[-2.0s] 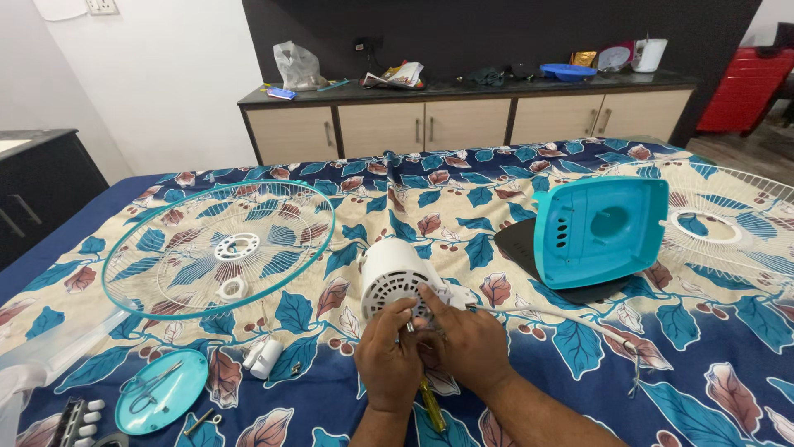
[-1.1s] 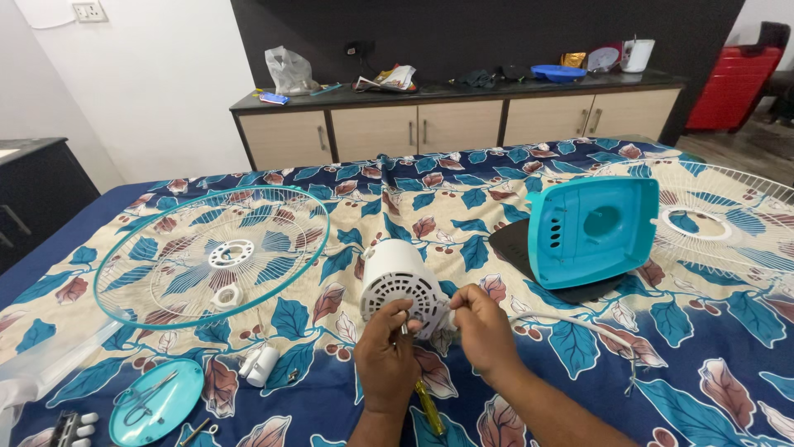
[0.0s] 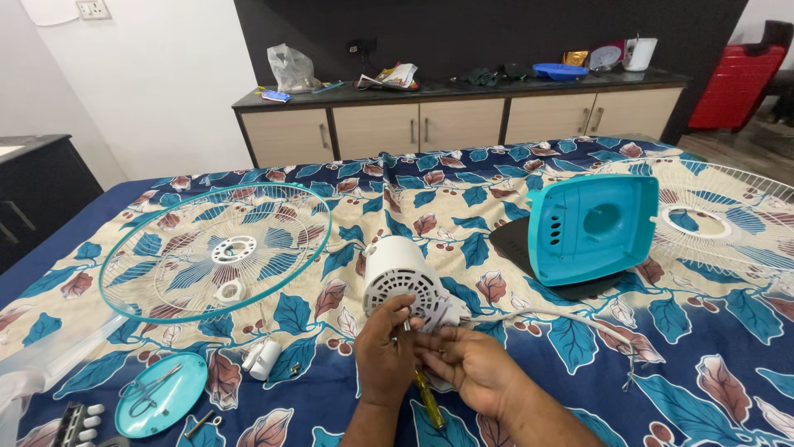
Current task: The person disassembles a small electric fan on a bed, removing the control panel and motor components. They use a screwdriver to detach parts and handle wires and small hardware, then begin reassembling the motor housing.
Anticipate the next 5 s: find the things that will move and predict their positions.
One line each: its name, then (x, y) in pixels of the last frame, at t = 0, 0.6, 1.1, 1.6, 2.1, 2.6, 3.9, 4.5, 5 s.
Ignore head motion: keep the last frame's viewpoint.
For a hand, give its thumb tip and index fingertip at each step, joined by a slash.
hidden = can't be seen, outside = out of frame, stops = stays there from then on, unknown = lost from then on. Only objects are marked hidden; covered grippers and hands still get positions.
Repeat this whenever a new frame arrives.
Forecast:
right hand: (443, 352)/(431, 335) (443, 330)/(436, 321) (433, 318)/(448, 309) (423, 318)/(444, 313) (456, 327)/(457, 320) (436, 351)/(441, 351) (426, 313)/(432, 308) (431, 312)/(430, 304) (429, 318)/(431, 312)

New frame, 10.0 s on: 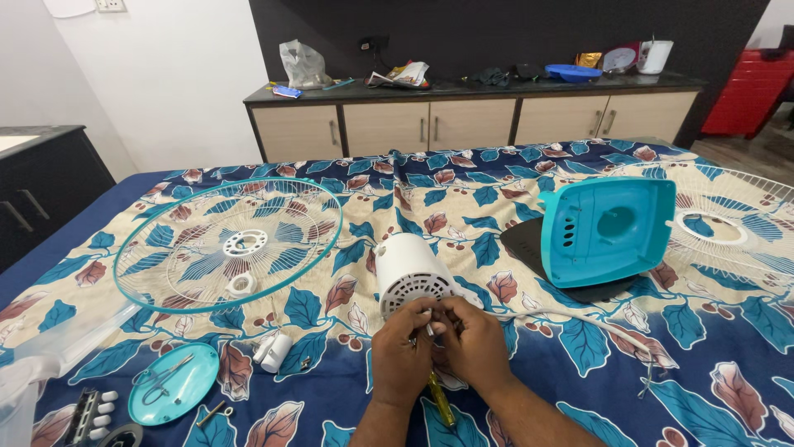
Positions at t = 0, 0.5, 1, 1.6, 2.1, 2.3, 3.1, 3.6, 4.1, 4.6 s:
right hand: (434, 315)/(437, 309) (431, 359)/(435, 347) (432, 340)/(441, 336) (440, 316)/(442, 307) (438, 313)/(445, 309) (435, 317)/(441, 310) (430, 320)/(445, 308) (429, 324)/(443, 310) (428, 324)/(443, 311) (438, 313)/(457, 306)

